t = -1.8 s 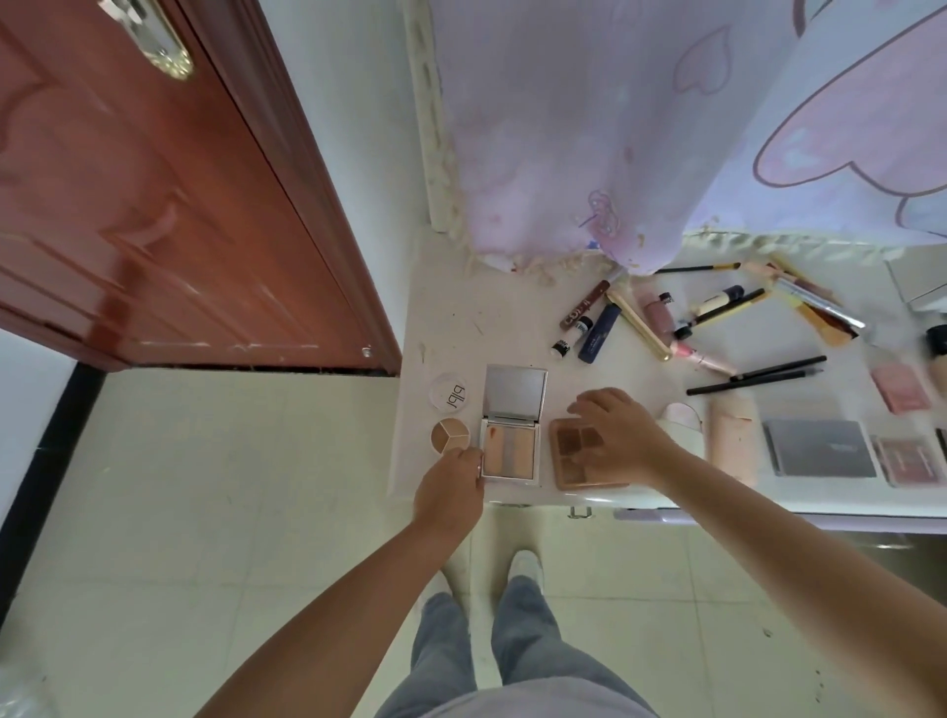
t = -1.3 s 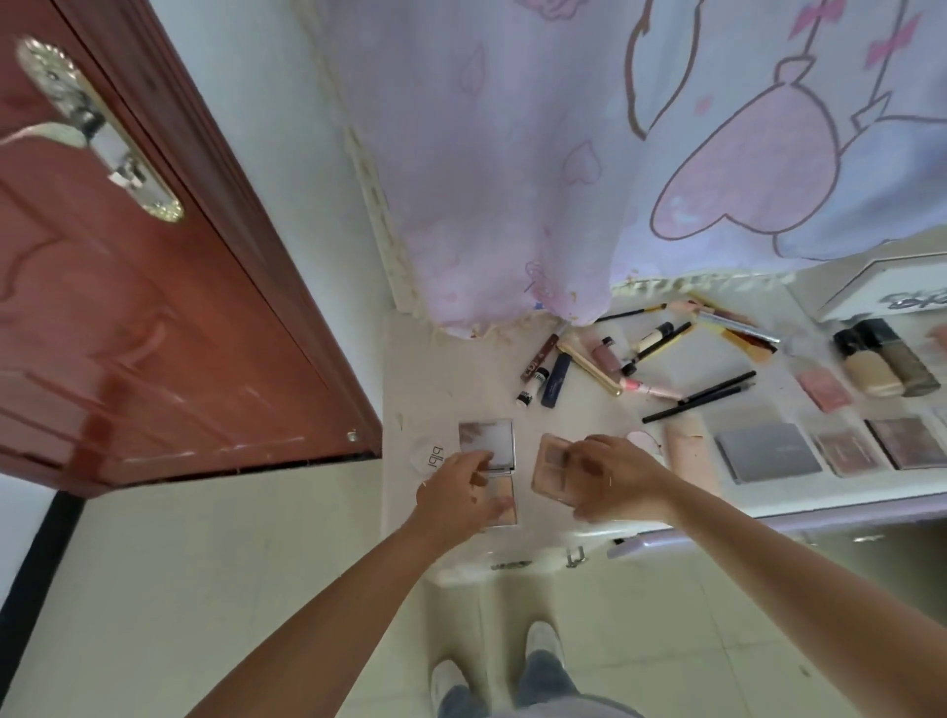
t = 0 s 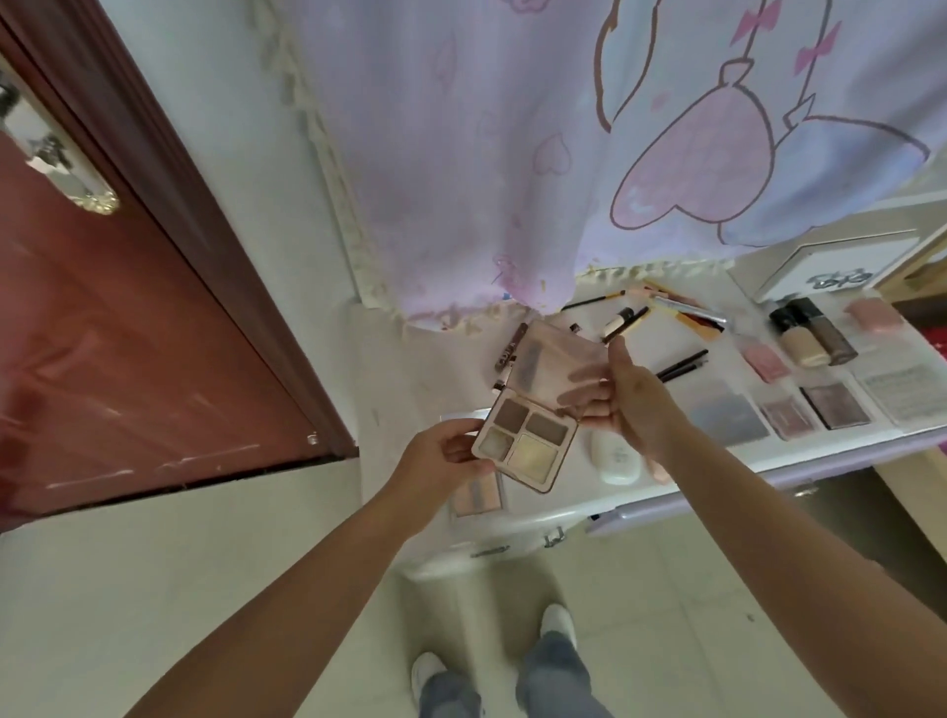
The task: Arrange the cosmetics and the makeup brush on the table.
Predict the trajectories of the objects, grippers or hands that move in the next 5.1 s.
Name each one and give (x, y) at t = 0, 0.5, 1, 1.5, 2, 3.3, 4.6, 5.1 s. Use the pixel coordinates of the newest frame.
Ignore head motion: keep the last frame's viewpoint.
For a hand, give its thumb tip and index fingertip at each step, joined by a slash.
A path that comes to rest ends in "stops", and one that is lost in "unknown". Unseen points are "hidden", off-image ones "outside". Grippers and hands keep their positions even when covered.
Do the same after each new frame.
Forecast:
pink-lidded four-pan palette: (527, 429) (550, 475) stops
white oval bottle: (616, 456) (616, 456) (616, 456) (614, 453) (629, 458) (727, 300) (641, 394) (610, 454)
left hand: (487, 471)/(489, 429) (539, 522)/(524, 492) (531, 515)/(516, 512) (557, 516)/(534, 499) (635, 491)/(580, 457) (626, 278)/(656, 323) (590, 380)/(612, 409) (609, 463)/(606, 464)
right hand: (603, 335)/(565, 380) (567, 400)/(567, 420) (549, 399)/(554, 421) (602, 437)/(591, 405) (616, 434)/(617, 429) (737, 281)/(779, 276) (654, 364)/(657, 357) (604, 417)/(588, 413)

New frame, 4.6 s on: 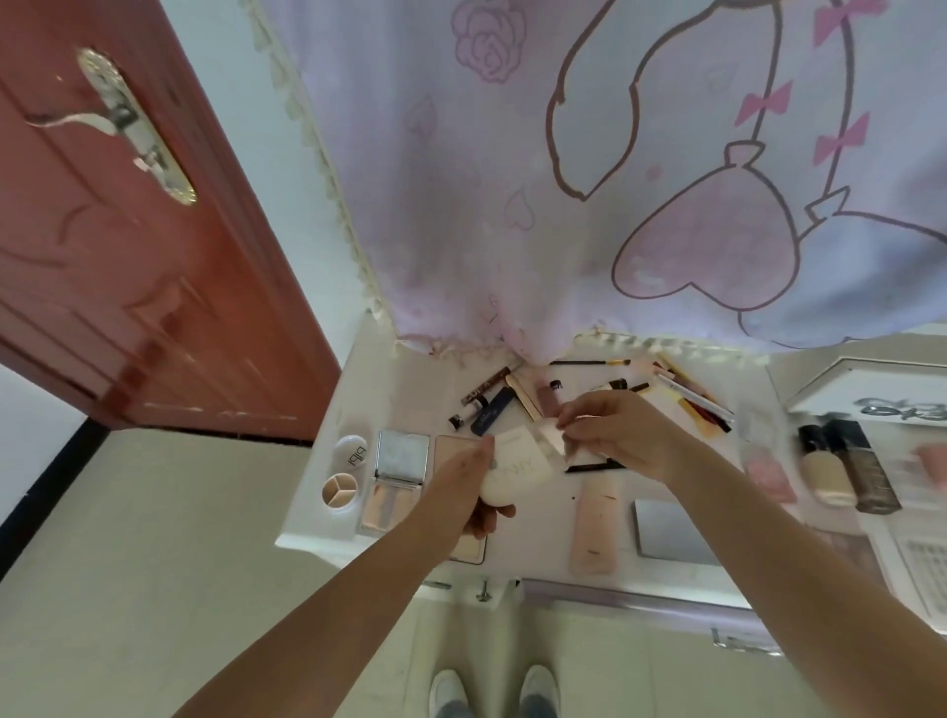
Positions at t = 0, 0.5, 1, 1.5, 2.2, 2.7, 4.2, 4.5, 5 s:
white oval bottle: (521, 460) (524, 519) (520, 524) stops
peach cosmetic tube: (595, 526) (595, 526) (595, 526) (583, 532) (620, 471) (638, 449) (580, 548) (587, 537) (585, 532)
left hand: (489, 433)/(504, 468) (517, 528)/(523, 530) (514, 537)/(519, 568) (517, 559)/(518, 568) (600, 498)/(583, 441) (618, 433)/(625, 462) (577, 585)/(565, 580) (575, 561)/(558, 578) (653, 563)/(611, 538)
right hand: (566, 438)/(557, 429) (539, 482)/(530, 473) (531, 476)/(528, 474) (583, 491)/(602, 469) (619, 434)/(629, 439) (662, 393)/(652, 379) (579, 499)/(565, 496) (610, 486)/(589, 483) (701, 562)/(672, 525)

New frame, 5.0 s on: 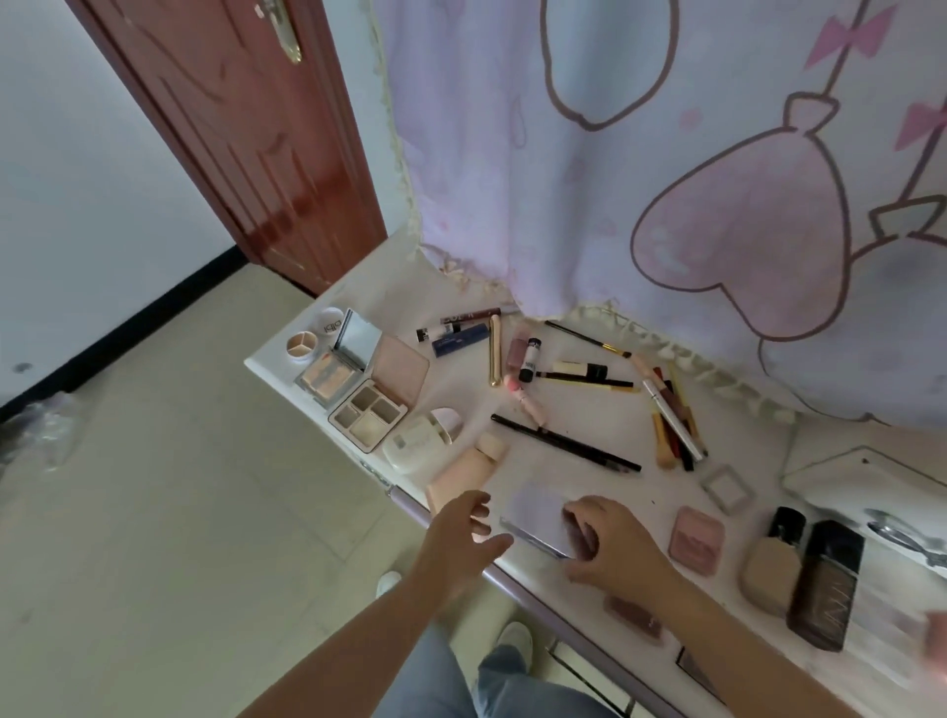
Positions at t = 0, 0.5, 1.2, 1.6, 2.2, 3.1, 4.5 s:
silver rectangular powder compact: (545, 520) (605, 481) (610, 463) (569, 477) (534, 518) (536, 522) (550, 528)
small clear four-color eyeshadow palette: (633, 616) (633, 616) (633, 616) (633, 616) (633, 616) (633, 616) (861, 392)
left hand: (508, 530)/(489, 491) (565, 495)/(565, 441) (566, 477)/(553, 442) (547, 503)/(524, 458) (506, 549)/(506, 481) (501, 529)/(505, 501) (792, 358)/(797, 350)
right hand: (560, 559)/(560, 515) (612, 485)/(607, 458) (610, 477)/(605, 464) (569, 497)/(560, 480) (555, 470)/(552, 498) (568, 465)/(571, 501) (865, 435)/(869, 372)

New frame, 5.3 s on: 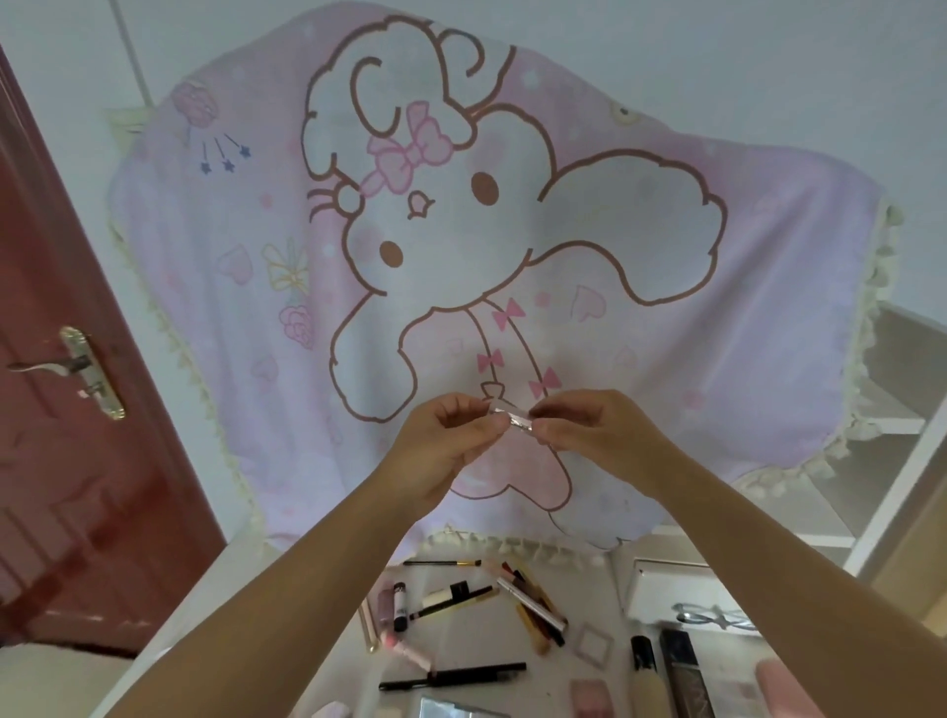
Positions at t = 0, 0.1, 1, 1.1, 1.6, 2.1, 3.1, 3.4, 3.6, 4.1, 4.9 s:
small clear four-color eyeshadow palette: (512, 416) (507, 421) (528, 528) (531, 581) outside outside outside stops
dark nine-pan eyeshadow palette: outside outside outside outside outside outside (614, 687) (571, 583) (553, 564) (532, 627) outside
left hand: (503, 420)/(502, 416) (499, 426)/(498, 420) (497, 549)/(503, 510) (499, 607)/(512, 555) outside outside outside/(604, 659) (541, 612)/(550, 559) (521, 588)/(531, 534) (502, 657)/(523, 590) outside
right hand: (527, 427)/(516, 424) (522, 430)/(512, 425) (556, 469)/(543, 502) (563, 503)/(549, 546) outside outside outside/(589, 660) (576, 611)/(559, 557) (552, 586)/(539, 537) (572, 564)/(571, 599) (645, 706)/outside

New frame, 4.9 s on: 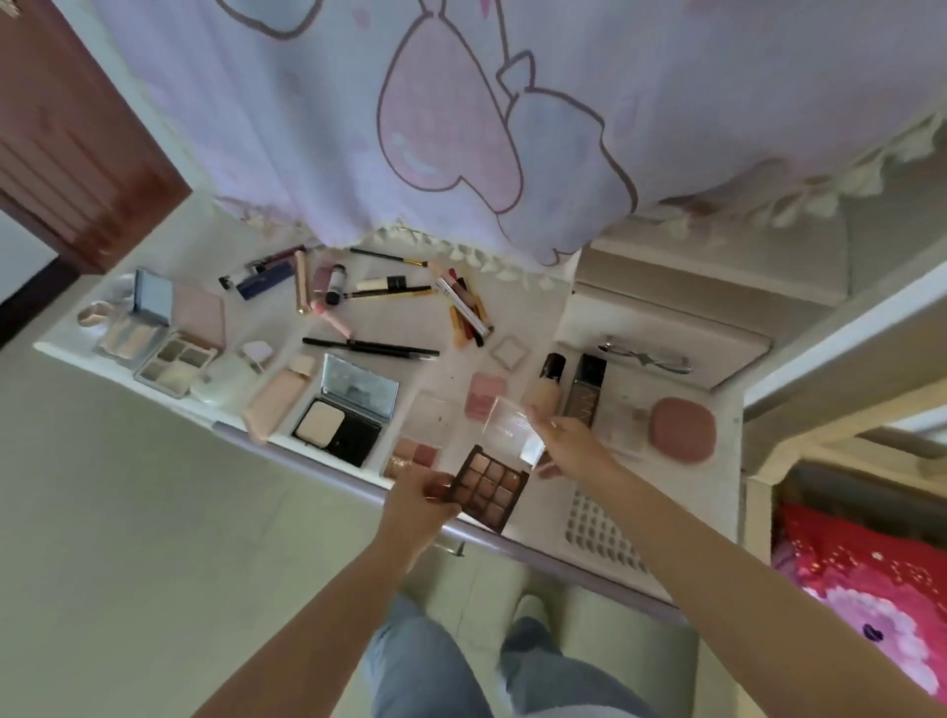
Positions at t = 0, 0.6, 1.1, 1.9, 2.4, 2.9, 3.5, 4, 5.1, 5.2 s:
dark nine-pan eyeshadow palette: (487, 489) (467, 493) stops
clear false eyelash box: (605, 530) (605, 530) (606, 526) (696, 486) (839, 185) outside (701, 46) (682, 282) (668, 565) (670, 564)
left hand: (453, 512)/(452, 484) (440, 515)/(428, 501) (456, 519)/(462, 505) (636, 490)/(632, 407) (740, 98)/outside outside outside (567, 195)/(617, 189) (604, 587)/(581, 552) (607, 584)/(584, 549)
right hand: (522, 402)/(523, 425) (509, 435)/(509, 458) (598, 515)/(601, 499) (682, 545)/(650, 443) (781, 240)/(723, 119) outside outside/(746, 7) outside (721, 436)/(716, 447) (718, 432)/(714, 447)

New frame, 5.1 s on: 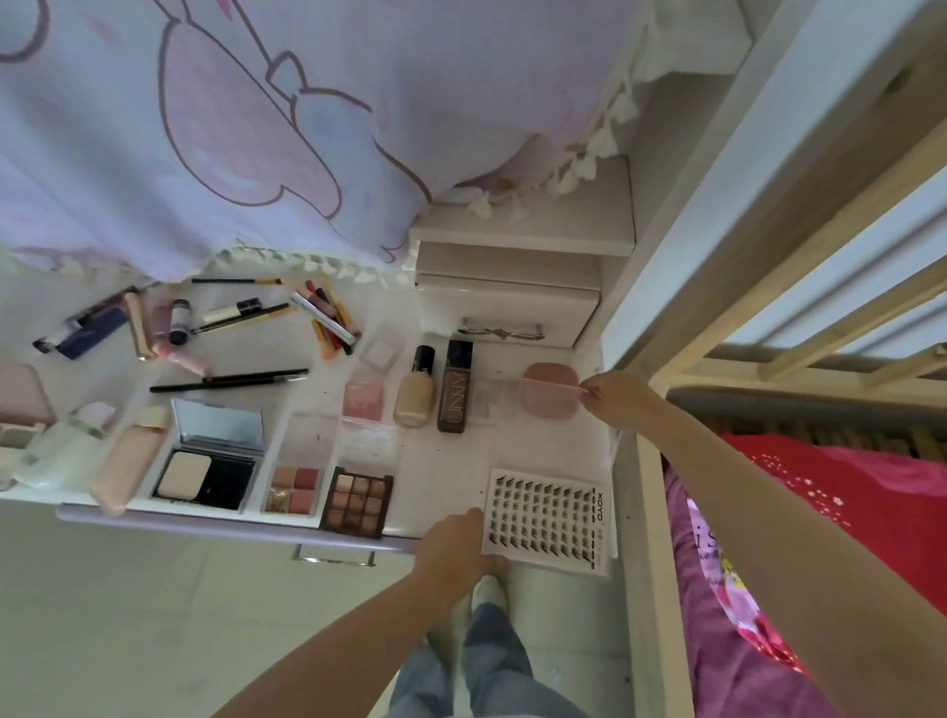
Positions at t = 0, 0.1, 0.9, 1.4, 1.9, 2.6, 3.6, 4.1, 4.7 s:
pink rounded compact: (550, 389) (550, 389) (551, 391) (555, 384) (609, 347) (592, 438) (587, 424) (568, 442) (509, 424)
small translucent plastic case: (497, 398) (497, 398) (497, 398) (497, 398) (497, 398) (503, 398) (464, 466) (449, 397) (448, 392)
left hand: (504, 552)/(481, 526) (506, 549)/(483, 523) (511, 547)/(488, 487) (505, 546)/(483, 474) (507, 550)/(483, 482) (488, 417)/(511, 359) (470, 497)/(447, 437) (460, 423)/(426, 375) (470, 436)/(461, 410)
right hand: (582, 387)/(584, 398) (579, 384)/(582, 398) (513, 376)/(549, 384) (527, 372)/(548, 379) (590, 347)/(617, 323) (571, 440)/(592, 410) (567, 428)/(598, 396) (551, 427)/(545, 433) (490, 455)/(500, 399)

